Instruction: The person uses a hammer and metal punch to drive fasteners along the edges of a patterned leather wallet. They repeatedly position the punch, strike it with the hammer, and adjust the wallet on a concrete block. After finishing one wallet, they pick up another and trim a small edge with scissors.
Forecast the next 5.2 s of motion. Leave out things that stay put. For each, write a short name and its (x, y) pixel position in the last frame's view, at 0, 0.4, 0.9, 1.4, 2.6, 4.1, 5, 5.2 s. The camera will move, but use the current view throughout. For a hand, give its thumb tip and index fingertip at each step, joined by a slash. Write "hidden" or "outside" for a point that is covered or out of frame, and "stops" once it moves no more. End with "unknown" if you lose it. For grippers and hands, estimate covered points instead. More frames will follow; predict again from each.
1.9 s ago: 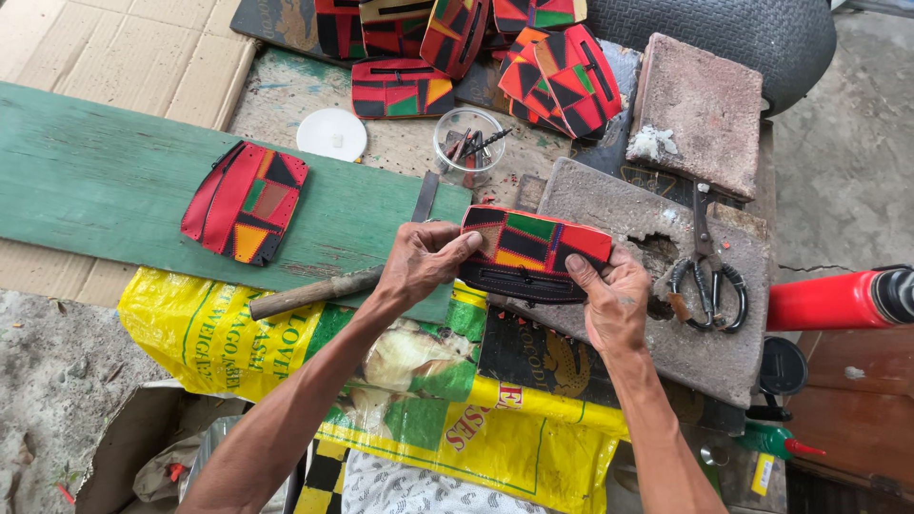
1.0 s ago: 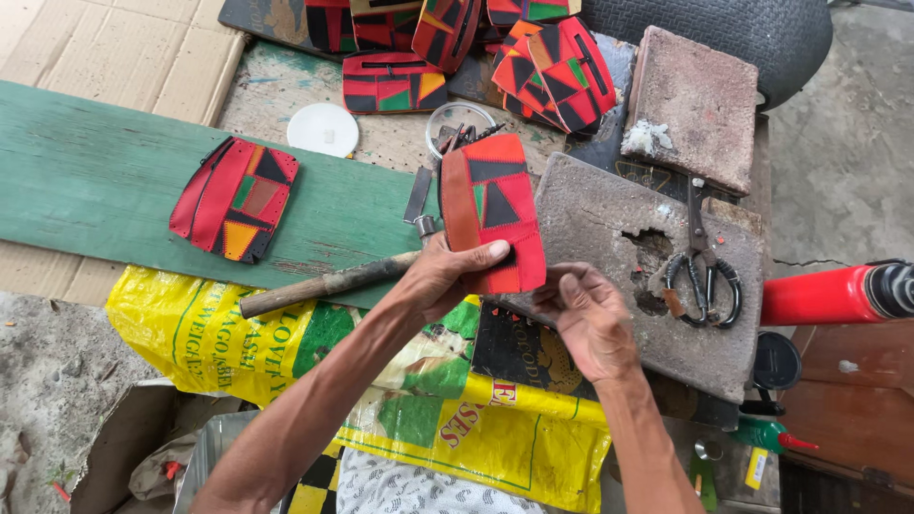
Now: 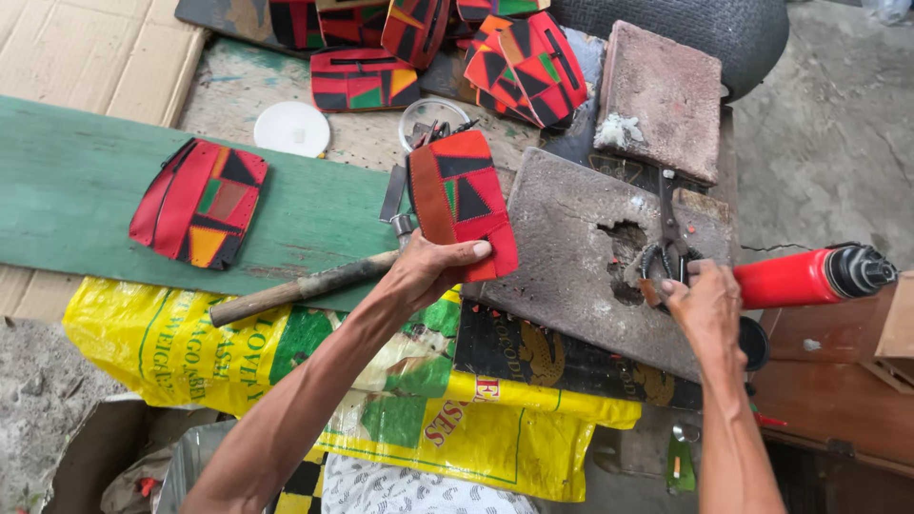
patchwork leather wallet: (461, 207) (456, 206) (457, 208) (456, 211) (456, 211) (467, 217) (480, 230) (482, 231)
large scissors with wrapped handles: (670, 248) (652, 300) (507, 344) (503, 343) (502, 342) (504, 335) stops
left hand: (484, 247)/(486, 221) (476, 248)/(478, 217) (478, 255)/(479, 226) (475, 256)/(479, 227) (475, 258)/(478, 228) (481, 268)/(485, 235) (491, 281)/(495, 249) (492, 283)/(496, 249)
right hand: (673, 282)/(698, 266) (627, 349)/(616, 328) (488, 372)/(491, 377) (486, 368)/(490, 372) (489, 367)/(495, 377) (496, 362)/(502, 374) stops

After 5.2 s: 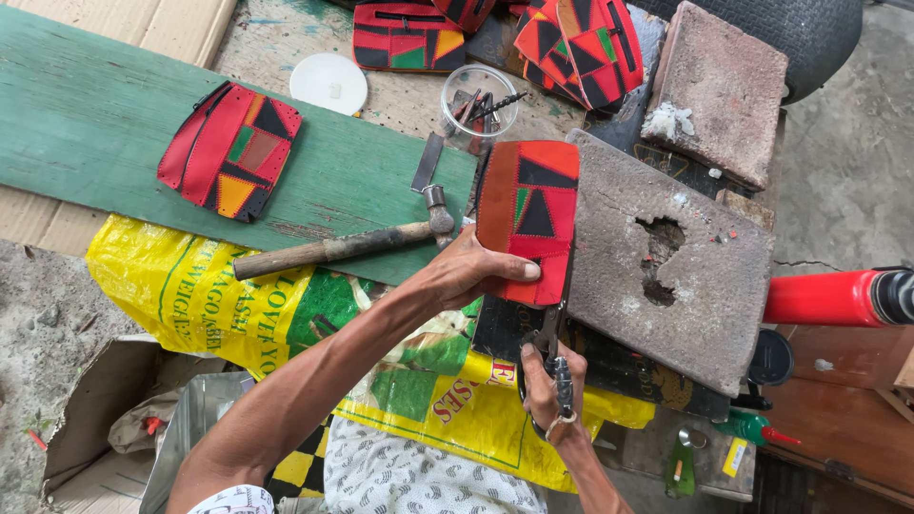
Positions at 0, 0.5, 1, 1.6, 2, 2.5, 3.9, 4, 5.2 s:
patchwork leather wallet: (528, 218) (540, 229) (571, 263) (547, 257) (515, 253) (516, 277) (501, 205) (500, 208) (570, 234)
large scissors with wrapped handles: (551, 331) (622, 296) (660, 255) (660, 255) (660, 255) (660, 255) (647, 267) (645, 269) (724, 246)
left hand: (533, 273)/(539, 239) (533, 262)/(529, 213) (518, 237)/(561, 266) (503, 244)/(507, 222) (518, 246)/(516, 219) (524, 244)/(524, 233) (531, 235)/(520, 209) (532, 237)/(521, 210) (539, 230)/(520, 217)
right hand: (525, 348)/(527, 364) (585, 305)/(578, 318) (614, 284)/(646, 243) (585, 280)/(597, 258) (547, 290)/(542, 272) (554, 278)/(553, 256) (644, 308)/(665, 280) (647, 305)/(666, 277) (630, 286)/(640, 271)

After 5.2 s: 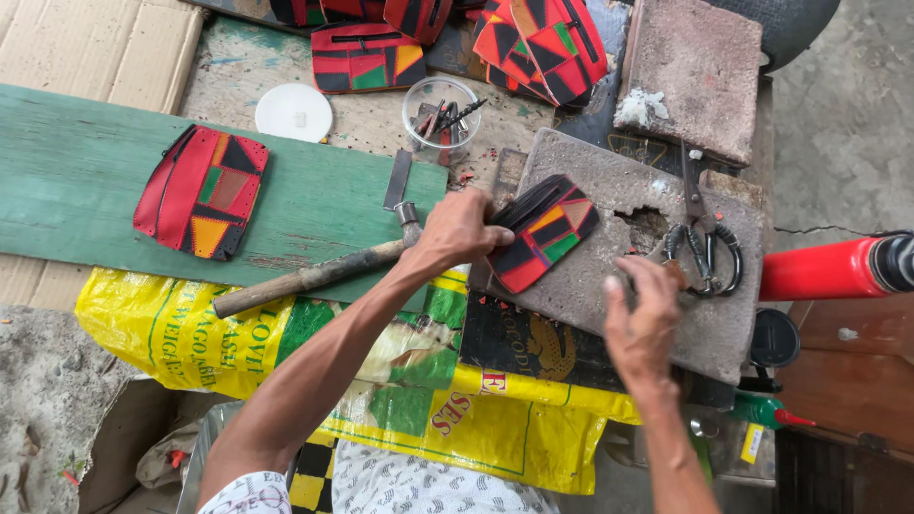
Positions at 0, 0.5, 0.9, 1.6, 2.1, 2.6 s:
patchwork leather wallet: (541, 233) (561, 276) (584, 264) (566, 265) (575, 257) (571, 255)
flat metal punch: (397, 180) (397, 180) (406, 187) (370, 165) (492, 213) (508, 211)
left hand: (508, 233)/(488, 221) (519, 259)/(523, 236) (405, 185)/(387, 177) (371, 181)/(357, 164) (505, 227)/(495, 219) (517, 228)/(505, 220)
right hand: (610, 277)/(620, 260) (656, 274)/(645, 253) (629, 280)/(634, 263) (602, 275)/(624, 243) (607, 269)/(630, 241) (606, 267)/(622, 240)

